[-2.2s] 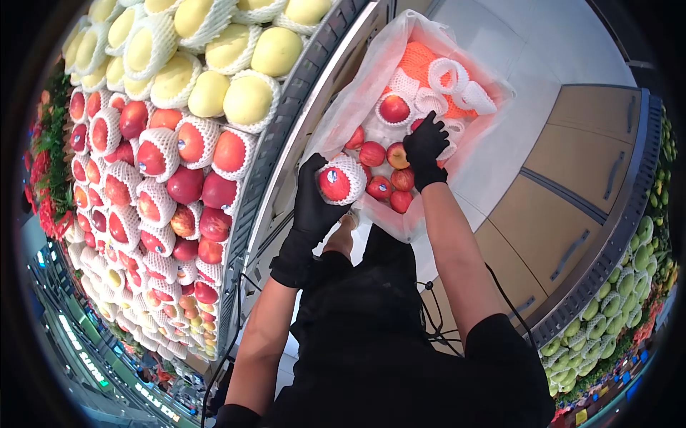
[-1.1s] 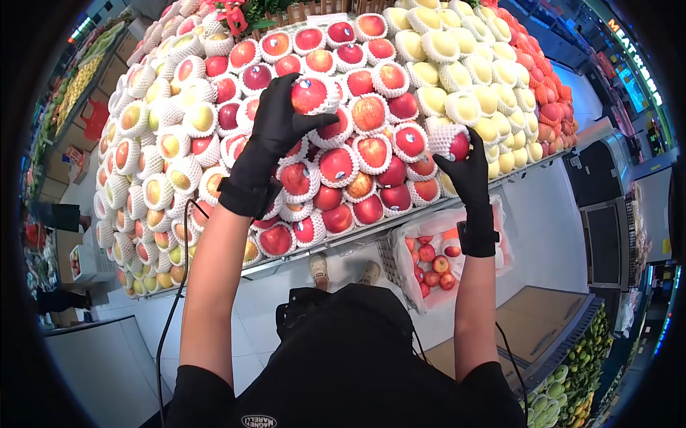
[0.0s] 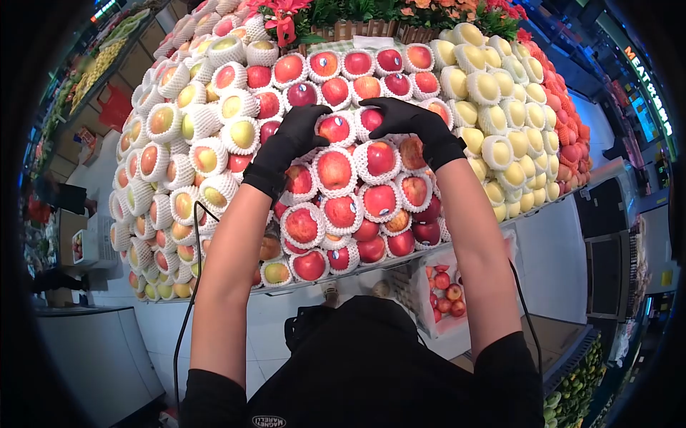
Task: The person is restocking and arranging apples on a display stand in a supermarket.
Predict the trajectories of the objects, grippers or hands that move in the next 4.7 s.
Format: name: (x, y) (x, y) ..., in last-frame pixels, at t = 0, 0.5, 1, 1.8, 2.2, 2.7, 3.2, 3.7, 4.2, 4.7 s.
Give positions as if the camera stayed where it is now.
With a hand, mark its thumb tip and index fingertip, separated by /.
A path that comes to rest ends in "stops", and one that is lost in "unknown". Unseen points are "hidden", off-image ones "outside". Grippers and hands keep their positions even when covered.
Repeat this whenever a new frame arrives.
netted red apple: (468, 274) (468, 274) (468, 274) (471, 277) (473, 278) (490, 262) (467, 240) (430, 181) (406, 98) (408, 104)
left hand: (326, 142)/(329, 112) (306, 100)/(307, 94) (469, 183)/(468, 170) (459, 284)/(462, 276) (466, 282)/(467, 274) (492, 290)/(497, 246) (468, 264)/(478, 226) (428, 225)/(418, 170) (340, 153)/(325, 121) (378, 138)/(370, 109)
right hand: (372, 137)/(360, 104) (385, 107)/(384, 91) (499, 230)/(497, 238) (467, 281)/(476, 270) (474, 278)/(486, 275) (505, 269)/(495, 261) (470, 257)/(488, 227) (415, 209)/(431, 157) (399, 117)/(402, 78) (404, 125)/(405, 81)

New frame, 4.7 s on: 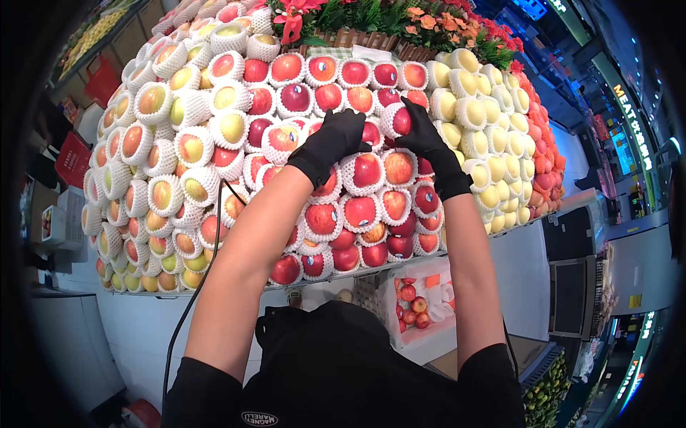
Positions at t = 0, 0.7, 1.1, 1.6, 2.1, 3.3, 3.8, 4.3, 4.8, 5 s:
dark red and yellow apple: (418, 305) (418, 305) (418, 305) (418, 305) (419, 304) (451, 306) (456, 308) (444, 314) (448, 320) (459, 317)
left hand: (366, 150)/(361, 120) (363, 150)/(358, 122) (375, 166)/(371, 135) (408, 272)/(409, 256) (422, 287)/(421, 280) (448, 311)/(455, 293) (465, 303)/(458, 311) (445, 303)/(442, 302) (448, 294)/(453, 288) (454, 296)/(459, 290)
right hand: (392, 140)/(401, 98) (395, 148)/(392, 107) (441, 132)/(436, 130) (450, 273)/(444, 281) (418, 306)/(422, 306) (457, 305)/(452, 302) (462, 314)/(455, 307) (450, 316)/(447, 312) (450, 320)/(449, 318) (461, 318)/(457, 315)

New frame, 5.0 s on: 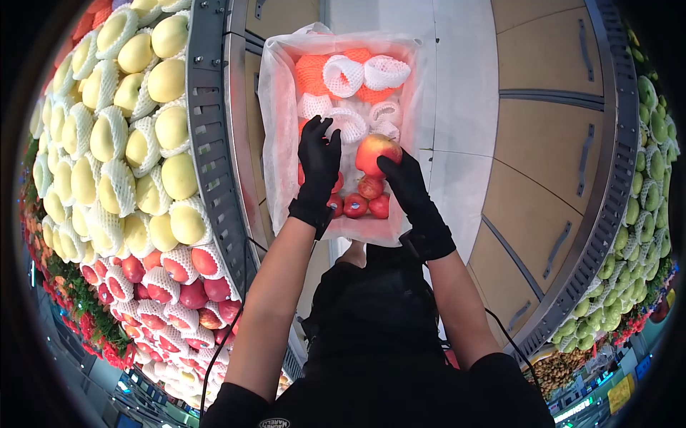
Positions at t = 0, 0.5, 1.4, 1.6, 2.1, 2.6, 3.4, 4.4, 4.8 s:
dark red and yellow apple: (378, 154) (362, 144) (346, 174) (354, 181) (346, 156) stops
orange-red apple with sticker: (301, 173) (301, 173) (301, 173) (301, 173) (301, 173) (308, 175) (360, 125) (307, 133) (311, 140)
white foam net sleeve: (345, 123) (350, 127) (343, 163) (347, 172) (341, 149) stops
white foam net sleeve: (343, 76) (343, 76) (343, 76) (343, 76) (343, 76) (343, 76) (343, 76) (300, 119) (302, 132)
left hand: (337, 133)/(329, 118) (341, 165)/(341, 134) (345, 183)/(329, 163) (357, 192)/(337, 167) (333, 188)/(310, 168) (319, 187)/(303, 172) (313, 134)/(319, 118) (307, 143)/(296, 122) (319, 158)/(298, 132)
right hand: (376, 161)/(378, 146) (348, 155)/(364, 141) (367, 175)/(372, 151) (357, 184)/(358, 165) (331, 159)/(347, 140) (349, 150)/(355, 129) (355, 129)/(359, 112) (309, 139)/(311, 125) (307, 148)/(324, 130)

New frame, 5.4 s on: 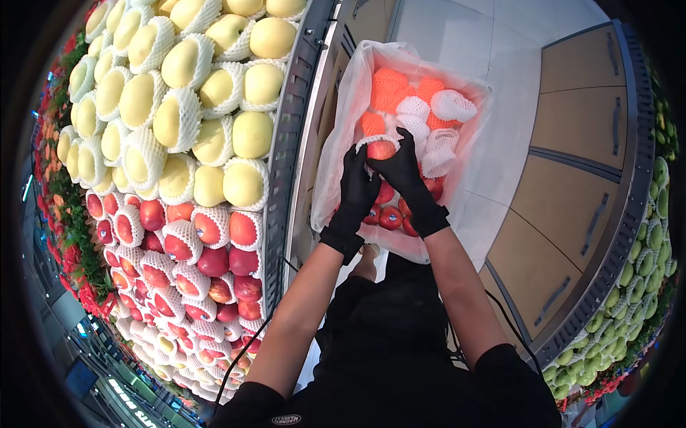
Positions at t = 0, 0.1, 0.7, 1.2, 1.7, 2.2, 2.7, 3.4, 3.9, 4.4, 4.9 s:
orange-red apple with sticker: (379, 151) (377, 152) (357, 160) stops
red apple: (384, 192) (384, 192) (384, 191) (384, 190) (394, 189) (442, 177) (437, 166) (414, 153) (395, 164) (369, 180) (331, 205)
white foam net sleeve: (375, 142) (374, 144) (355, 157) (363, 159) stops
white foam net sleeve: hidden hidden (397, 139) (397, 139) (397, 139) (406, 140) (405, 141) (405, 138) (387, 151) (367, 169) (339, 194)
left hand: (374, 172)/(366, 145) (372, 174)/(364, 148) (372, 204)/(368, 188) (389, 203)/(376, 183) (400, 207)/(391, 177) (393, 146)/(408, 132) (406, 153)/(409, 129) (403, 166)/(389, 137) (392, 162)/(374, 143) (370, 180)/(367, 167) (339, 205)/(326, 183)
right hand: (368, 159)/(396, 131) (365, 168)/(381, 140) (354, 166)/(367, 152) (399, 178)/(400, 174) (388, 203)/(386, 177) (426, 183)/(435, 166) (431, 165)/(435, 153) (409, 158)/(414, 146) (397, 165)/(415, 146) (382, 180)/(384, 165) (399, 182)/(393, 152)

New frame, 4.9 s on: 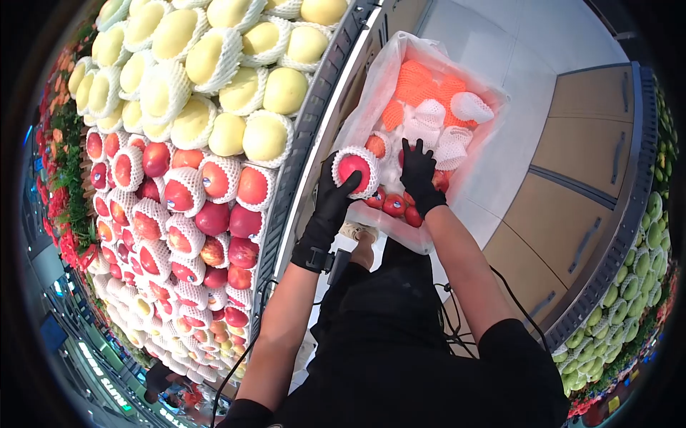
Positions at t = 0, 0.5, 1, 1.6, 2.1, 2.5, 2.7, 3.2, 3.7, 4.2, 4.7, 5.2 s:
dark red and yellow apple: (404, 157) (403, 162) (199, 185) (108, 282) (127, 286) (120, 317) (120, 317) (119, 290) (124, 283) stops
red apple: (354, 172) (283, 214) (180, 281) (148, 330) (144, 341) (114, 313) (109, 300) (112, 263) (120, 260) stops
white foam net sleeve: hidden (399, 153) (201, 182) (113, 281) (129, 286) (120, 317) (120, 317) (116, 289) (123, 281) stops
white foam net sleeve: (355, 169) (287, 209) (182, 276) (148, 326) (144, 339) (114, 311) (109, 298) (114, 265) (121, 262) stops
left hand: (359, 175)/(346, 154) (284, 223)/(265, 184) (180, 296)/(161, 261) (155, 343)/(140, 319) (148, 346)/(138, 336) (122, 313)/(104, 307) (118, 297)/(98, 297) (128, 284)/(110, 282) (131, 283)/(117, 279) (119, 306)/(109, 301) (182, 273)/(172, 252) (301, 224)/(295, 199)
right hand: (409, 171)/(408, 140) (398, 180)/(407, 146) (211, 209)/(186, 147) (122, 285)/(98, 276) (121, 296)/(111, 272) (114, 322)/(104, 303) (121, 309)/(97, 295) (120, 260)/(102, 264) (126, 262)/(108, 256) (109, 267)/(114, 260) (376, 150)/(388, 157) (383, 165)/(375, 133)

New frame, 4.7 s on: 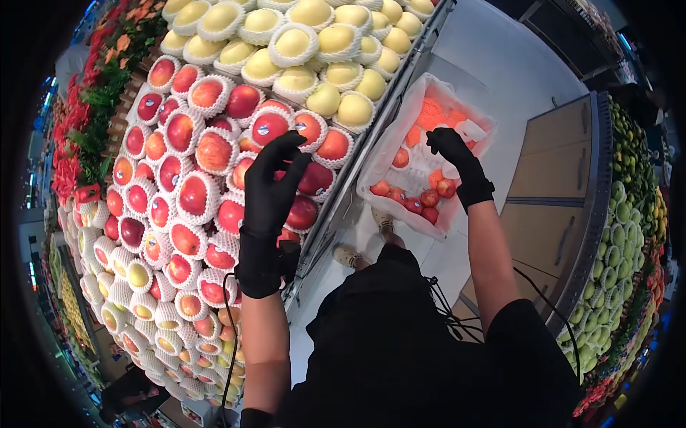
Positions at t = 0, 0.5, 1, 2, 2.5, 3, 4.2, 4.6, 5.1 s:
orange-red apple with sticker: (400, 157) (401, 155) (410, 158) (243, 128) (230, 115) (234, 111) hidden hidden hidden
red apple with yellow streaks: (446, 187) (446, 187) (446, 187) (446, 187) (446, 187) (446, 187) hidden (450, 177) (450, 169)
white foam net sleeve: (402, 155) (399, 159) (406, 157) (237, 133) (227, 119) (234, 112) hidden hidden hidden
left hand: (307, 158)/(301, 138) (395, 160)/(389, 144) (382, 169)/(375, 152) (274, 173)/(244, 164) (284, 167)/(273, 133) (311, 163)/(300, 152) (421, 162)/(418, 156) (430, 154)/(435, 140) (425, 156)/(421, 148)
right hand: (427, 135)/(431, 144) (409, 168)/(406, 142) (410, 171)/(416, 147) (259, 146)/(225, 106) (246, 117)/(212, 104) (316, 87)/(307, 83) (446, 183)/(446, 180) (449, 179)/(456, 170) (451, 169)/(457, 159)

